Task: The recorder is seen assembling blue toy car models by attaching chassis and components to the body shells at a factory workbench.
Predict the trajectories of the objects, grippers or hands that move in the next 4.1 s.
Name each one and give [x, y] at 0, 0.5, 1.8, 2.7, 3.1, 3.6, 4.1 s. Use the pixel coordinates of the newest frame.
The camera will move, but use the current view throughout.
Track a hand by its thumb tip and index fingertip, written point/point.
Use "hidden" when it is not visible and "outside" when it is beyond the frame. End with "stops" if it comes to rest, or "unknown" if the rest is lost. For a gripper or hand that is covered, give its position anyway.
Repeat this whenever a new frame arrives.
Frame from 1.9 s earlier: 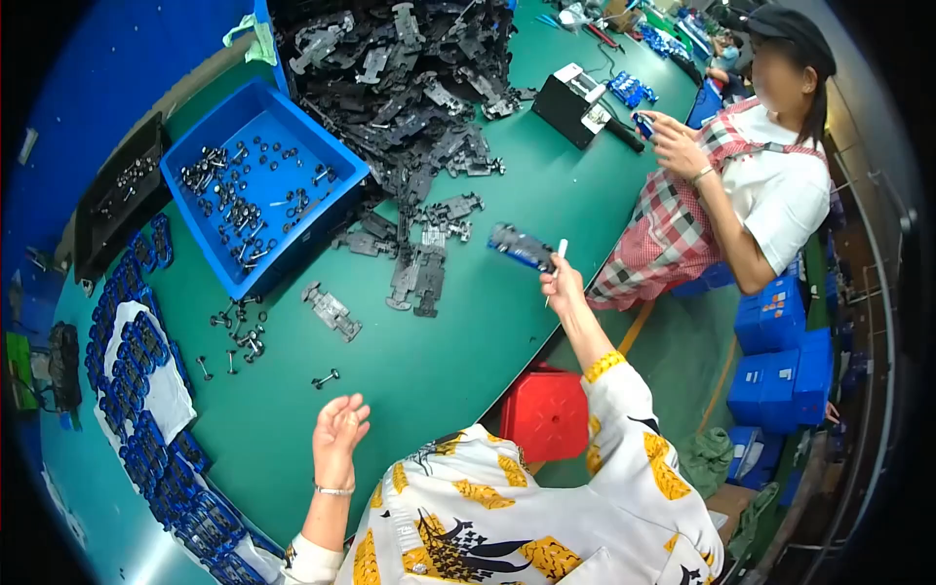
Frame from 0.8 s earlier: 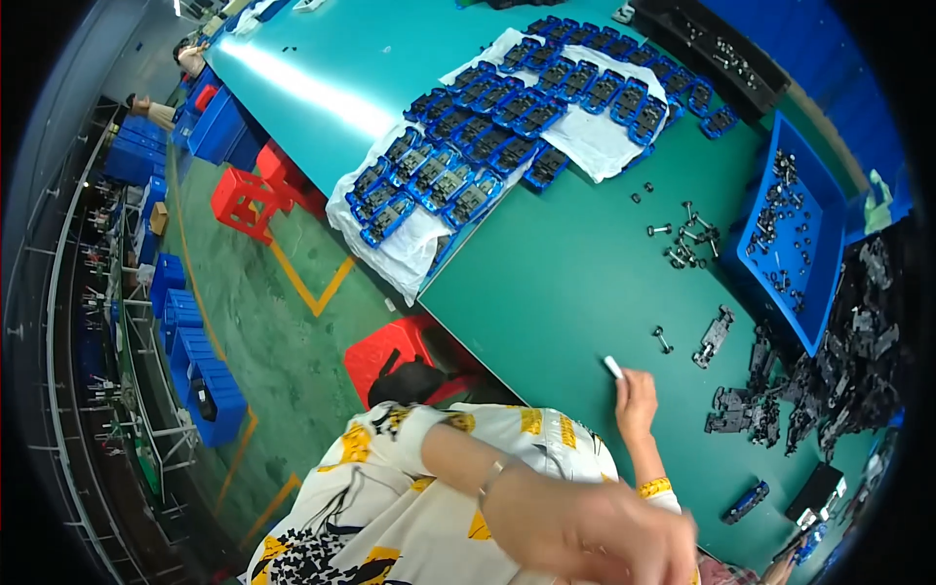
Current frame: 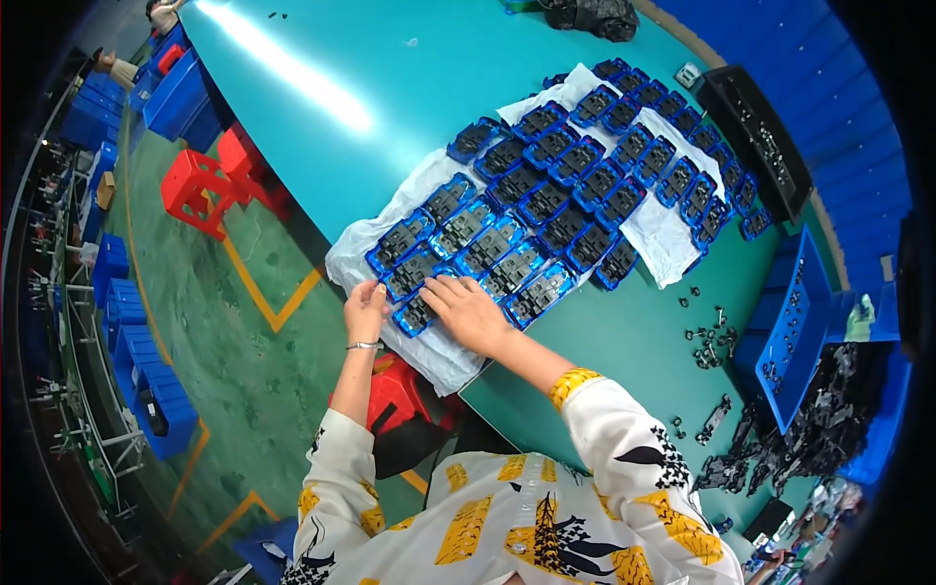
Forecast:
blue toy car body shell: [421, 309] [420, 311] [708, 390] [712, 407] stops
blue toy car body shell: [411, 272] [405, 281] [369, 288] [396, 306] [399, 310] [392, 314] [371, 291]
blue toy car body shell: [401, 238] [401, 238] [401, 238] [401, 238] [393, 256] [426, 261] [695, 458]
left hand: [385, 285]/[380, 283] [385, 291]/[381, 287] [348, 293]/[355, 293] [376, 315]/[373, 313] [380, 323]/[377, 317] [376, 323]/[369, 318] [351, 292]/[357, 292]
right hand: [447, 310]/[430, 289] [435, 308]/[430, 300] [698, 398]/[717, 401] [425, 253]/[408, 230] [414, 258]/[397, 245] [454, 288]/[452, 251] [686, 463]/[702, 463]

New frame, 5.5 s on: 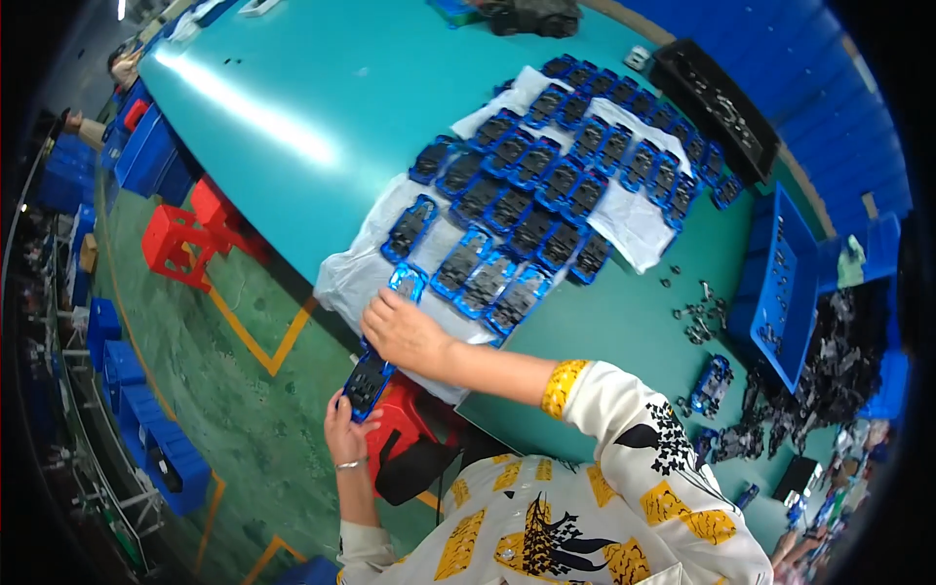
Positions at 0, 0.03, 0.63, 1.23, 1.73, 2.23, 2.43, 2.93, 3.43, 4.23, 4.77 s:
blue toy car body shell: [366, 385] [367, 387] [591, 393] [656, 372] [657, 375] [655, 374] [654, 372] [643, 402] [623, 453] stops
blue toy car body shell: [401, 294] [414, 297] [677, 395] [675, 439] [682, 442] stops
left hand: [342, 398]/[346, 388] [344, 400]/[347, 390] [574, 380]/[575, 376] [645, 368]/[641, 363] [641, 367]/[635, 364] [633, 371]/[632, 365] [632, 370]/[629, 365] [625, 427]/[622, 409] [641, 448]/[640, 429] [636, 453]/[639, 428] [631, 428]/[635, 421]
right hand: [383, 335]/[377, 320] [391, 339]/[385, 322] [669, 411]/[685, 399] [666, 437]/[684, 436] [650, 400]/[669, 379] [653, 395]/[666, 378] [659, 395]/[673, 380] [652, 415]/[649, 398] [623, 468]/[627, 442] [623, 465]/[622, 445] [630, 460]/[629, 443]

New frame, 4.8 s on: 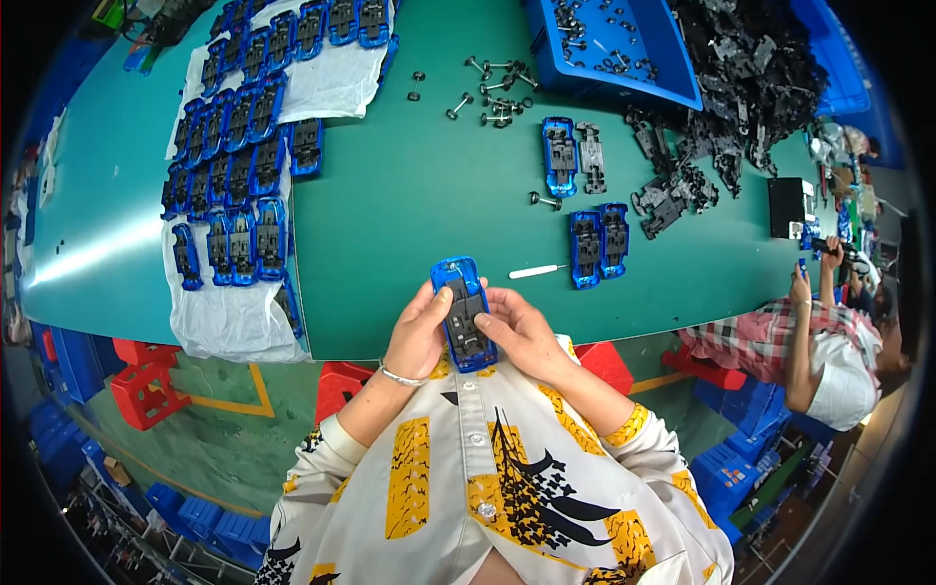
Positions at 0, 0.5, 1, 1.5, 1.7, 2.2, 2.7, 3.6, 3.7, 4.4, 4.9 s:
blue toy car body shell: [464, 314] [464, 313] [474, 310] [485, 285] [476, 272] [447, 326] [452, 330] stops
left hand: [446, 286]/[466, 270] [440, 282]/[463, 270] [443, 263]/[485, 267] [416, 217]/[478, 229] [396, 253]/[451, 237] [400, 286]/[442, 259] [405, 290]/[447, 266] [406, 294]/[452, 270] [406, 295]/[452, 271] [411, 295]/[454, 270] [414, 294]/[460, 274]
right hand: [484, 318]/[481, 295] [495, 325]/[476, 302] [506, 295]/[499, 261] [537, 256]/[519, 245] [527, 289]/[518, 269] [480, 343]/[475, 302] [464, 347]/[459, 309] [457, 351]/[457, 310] [458, 353]/[457, 311] [459, 339]/[461, 300] [459, 340]/[458, 302]

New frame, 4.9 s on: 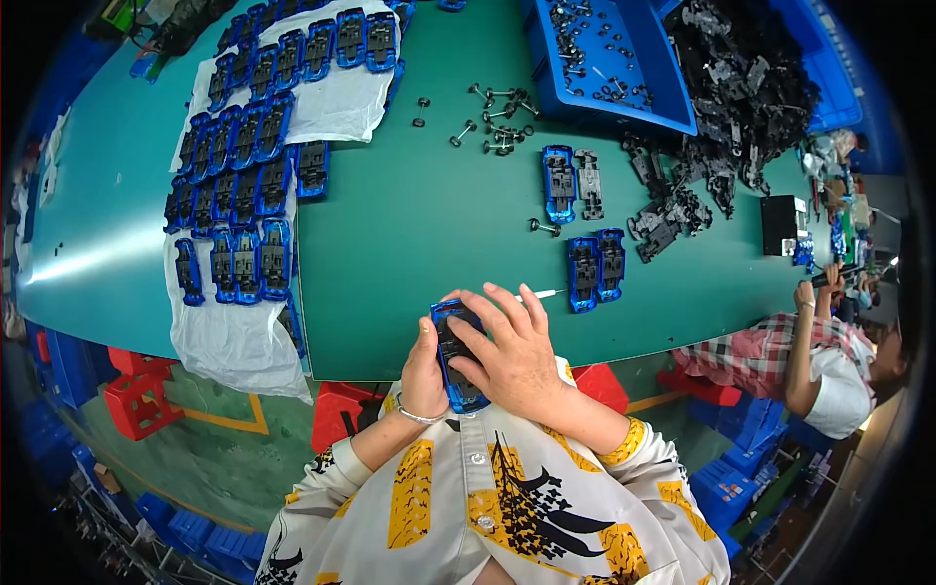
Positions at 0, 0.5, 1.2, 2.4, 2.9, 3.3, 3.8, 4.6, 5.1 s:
left hand: [420, 318]/[464, 299] [423, 317]/[466, 299] [455, 338]/[464, 304] [478, 356]/[479, 325] [475, 353]/[473, 321] [478, 356]/[477, 326] [476, 353]/[472, 326] [475, 349]/[472, 321] [479, 350]/[474, 318]
right hand: [463, 363]/[463, 326] [464, 363]/[466, 326] [465, 362]/[466, 326] [469, 325]/[453, 300] [480, 328]/[469, 290] [474, 335]/[464, 305] [467, 330]/[463, 307] [467, 324]/[463, 300] [470, 324]/[464, 294]

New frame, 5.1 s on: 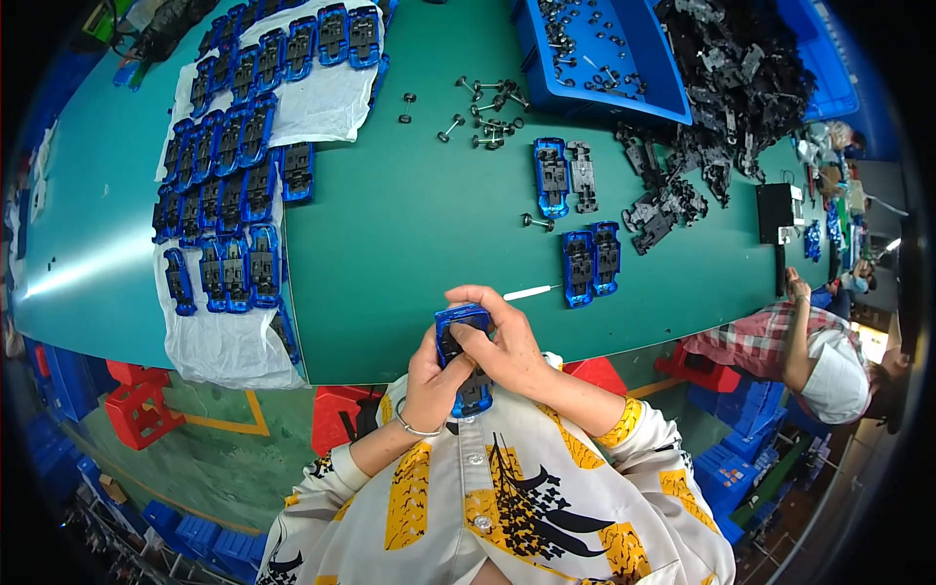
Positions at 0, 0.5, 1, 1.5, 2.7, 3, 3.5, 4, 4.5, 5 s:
right hand: [463, 327]/[457, 297] [457, 334]/[457, 295] [466, 332]/[459, 296] [468, 326]/[457, 302] [468, 323]/[459, 299] [488, 327]/[475, 294] [479, 322]/[471, 308] [481, 323]/[472, 309] [490, 306]/[485, 280] [480, 300]/[476, 292]

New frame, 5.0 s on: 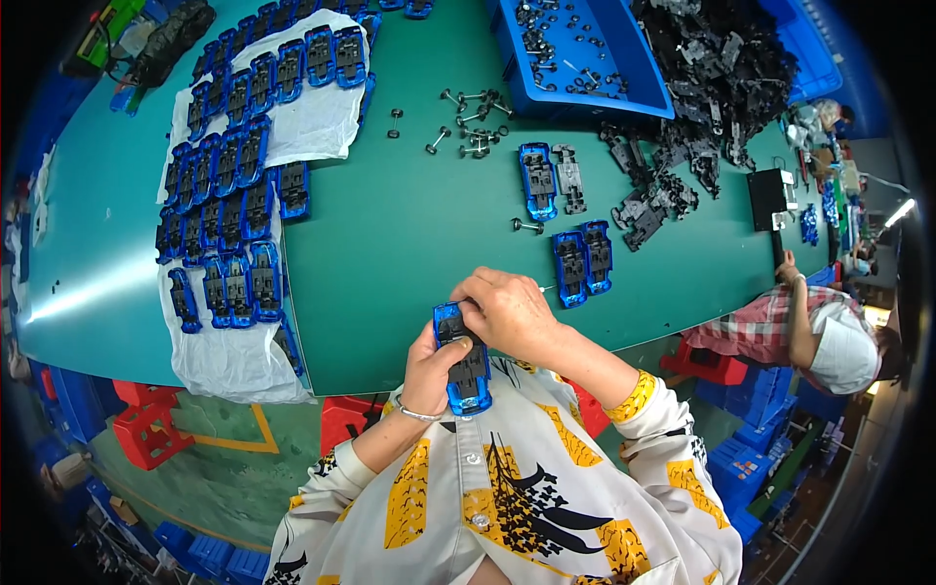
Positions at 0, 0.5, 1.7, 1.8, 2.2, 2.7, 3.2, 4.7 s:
blue toy car body shell: [462, 358] [458, 321] [663, 265] [662, 272] [609, 298] hidden hidden hidden
blue toy car body shell: [184, 300] [184, 300] [184, 300] [184, 300] [188, 292] [191, 294] [222, 315] [398, 321]
blue toy car body shell: [265, 281] [265, 281] [265, 281] [265, 281] [265, 281] [265, 286] [361, 276] [415, 217]
blue toy car body shell: [238, 290] [238, 290] [238, 290] [238, 290] [238, 290] [238, 290] [238, 290] [257, 315]
left hand: [471, 343]/[470, 317] [457, 306]/[454, 289] [259, 339]/[231, 334] [238, 340]/[210, 338] [208, 294]/[176, 295] [209, 299]/[178, 296] [242, 331]/[208, 312] [235, 292]/[211, 285]
right hand: [473, 304]/[468, 296] [462, 355]/[477, 288] [660, 274]/[683, 256] [658, 271]/[680, 249] [344, 291]/[304, 272] [280, 286]/[268, 283] [394, 263]/[368, 259] [268, 322]/[256, 320]

